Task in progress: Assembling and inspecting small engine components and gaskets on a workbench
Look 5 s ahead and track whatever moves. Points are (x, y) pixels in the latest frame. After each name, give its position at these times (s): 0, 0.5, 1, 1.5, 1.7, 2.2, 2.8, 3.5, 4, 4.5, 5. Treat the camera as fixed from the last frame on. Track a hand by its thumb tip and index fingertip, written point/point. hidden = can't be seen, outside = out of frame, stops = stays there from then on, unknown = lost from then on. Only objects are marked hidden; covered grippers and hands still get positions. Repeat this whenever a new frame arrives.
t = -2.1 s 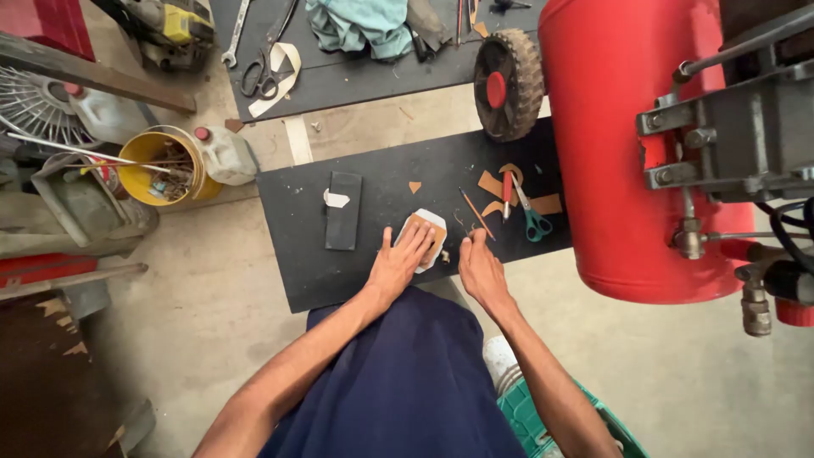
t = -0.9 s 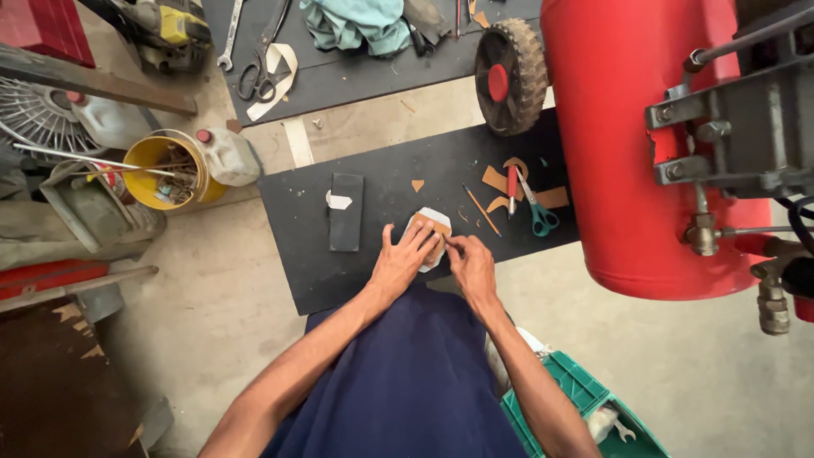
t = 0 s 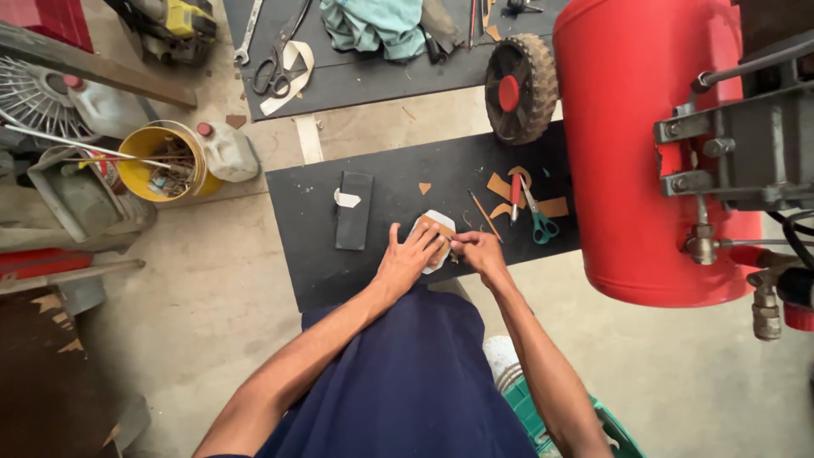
long green-handled screwdriver: (488, 268) (498, 273) (497, 271) (506, 232) (506, 243) (507, 225) (486, 275) (472, 289) (505, 212) (510, 247) (476, 249)
right hand: (449, 244)/(452, 237) (455, 243)/(457, 240) (455, 245)/(456, 243) (456, 233)/(458, 229) (457, 239)/(458, 234) (460, 218)/(463, 222) (456, 247)/(458, 242) (446, 245)/(449, 242) (457, 238)/(460, 229) (458, 242)/(462, 237) (444, 230)/(446, 233)

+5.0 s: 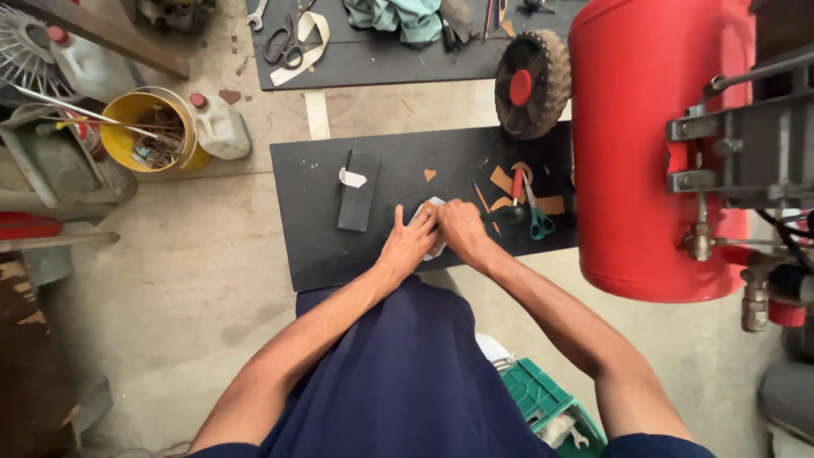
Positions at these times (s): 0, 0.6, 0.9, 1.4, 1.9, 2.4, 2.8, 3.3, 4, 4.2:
long green-handled screwdriver: (476, 242) (523, 272) (467, 292) (455, 299) (479, 264) (460, 305) (457, 310) (459, 305) (488, 261) (489, 232)
right hand: (445, 220)/(446, 224) (473, 241)/(473, 232) (448, 267)/(449, 262) (437, 261)/(438, 257) (437, 227)/(439, 233) (436, 261)/(437, 261) (437, 264)/(438, 266) (436, 260)/(437, 262) (441, 255)/(443, 251) (441, 240)/(441, 230)

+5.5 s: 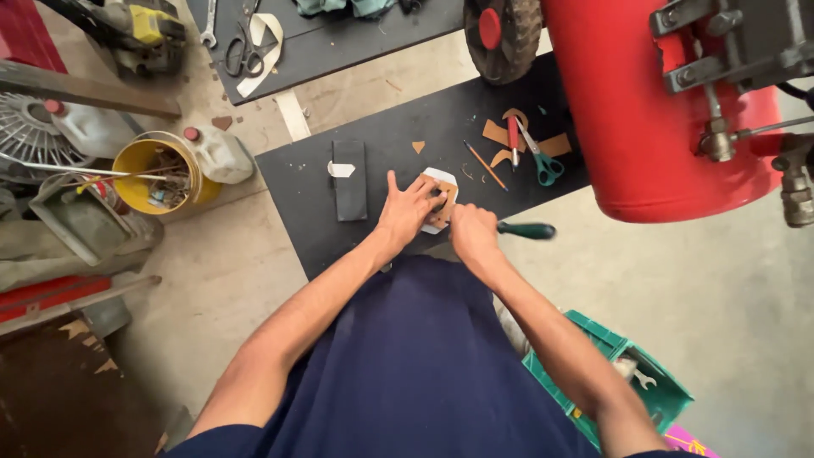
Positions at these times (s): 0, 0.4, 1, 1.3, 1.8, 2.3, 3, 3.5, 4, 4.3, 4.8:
long green-handled screwdriver: (496, 226) (486, 261) (467, 233) (505, 241) (485, 252) (498, 136) (472, 135) (464, 135) stops
short metal punch rod: hidden hidden hidden hidden hidden outside outside outside (448, 123) (456, 203) (446, 186)
right hand: (460, 222)/(460, 221) (451, 233)/(448, 228) (439, 210)/(442, 201) (446, 225)/(450, 220) (457, 223)/(463, 220) (461, 121)/(471, 114) (424, 115)/(429, 105) outside (450, 137)/(453, 123) (459, 211)/(451, 197) (448, 193)/(445, 190)

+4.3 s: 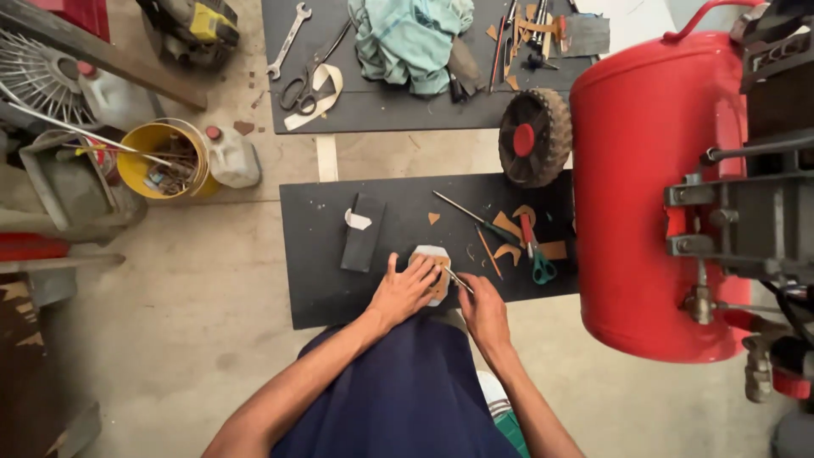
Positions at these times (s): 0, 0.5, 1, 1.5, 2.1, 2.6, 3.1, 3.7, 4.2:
short metal punch rod: (459, 281) (452, 261) (447, 257) (451, 260) stops
right hand: (460, 289)/(456, 275) (453, 268)/(450, 265) (456, 267)/(450, 261) (453, 265)/(456, 264) (448, 266)/(457, 255) (448, 265)/(459, 273) (449, 261)/(460, 269) (452, 266)/(460, 276) (449, 257)/(465, 263)

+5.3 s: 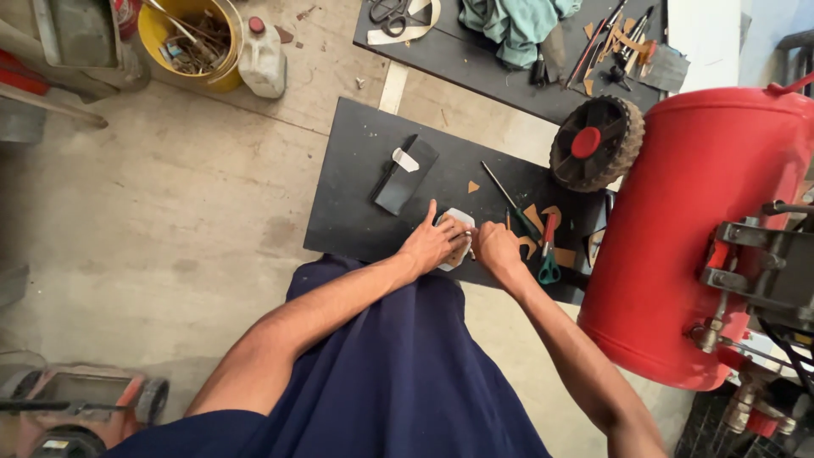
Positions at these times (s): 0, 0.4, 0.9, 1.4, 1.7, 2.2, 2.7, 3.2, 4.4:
short metal punch rod: (477, 232) (496, 236) (468, 264) (464, 251) hidden hidden hidden hidden (460, 262)
right hand: (472, 227)/(487, 238) (493, 238)/(498, 237) (464, 269)/(468, 264) (468, 262)/(467, 261) (463, 271)/(461, 260) (467, 268)/(466, 257) (461, 262)/(470, 270) (460, 262)/(470, 257) (461, 256)/(473, 266)

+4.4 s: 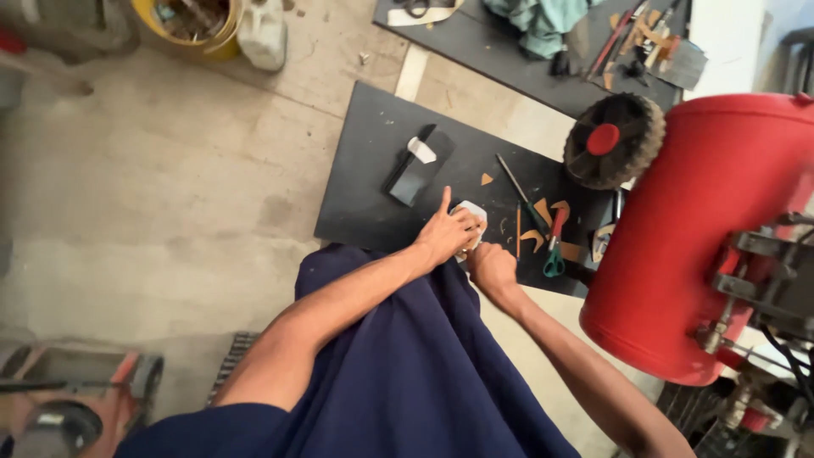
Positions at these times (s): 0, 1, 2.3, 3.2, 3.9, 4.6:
right hand: (469, 248)/(481, 258) (474, 250)/(473, 255) (465, 252)/(476, 270) (466, 260)/(490, 260) (476, 272)/(481, 258) (479, 267)/(480, 262)

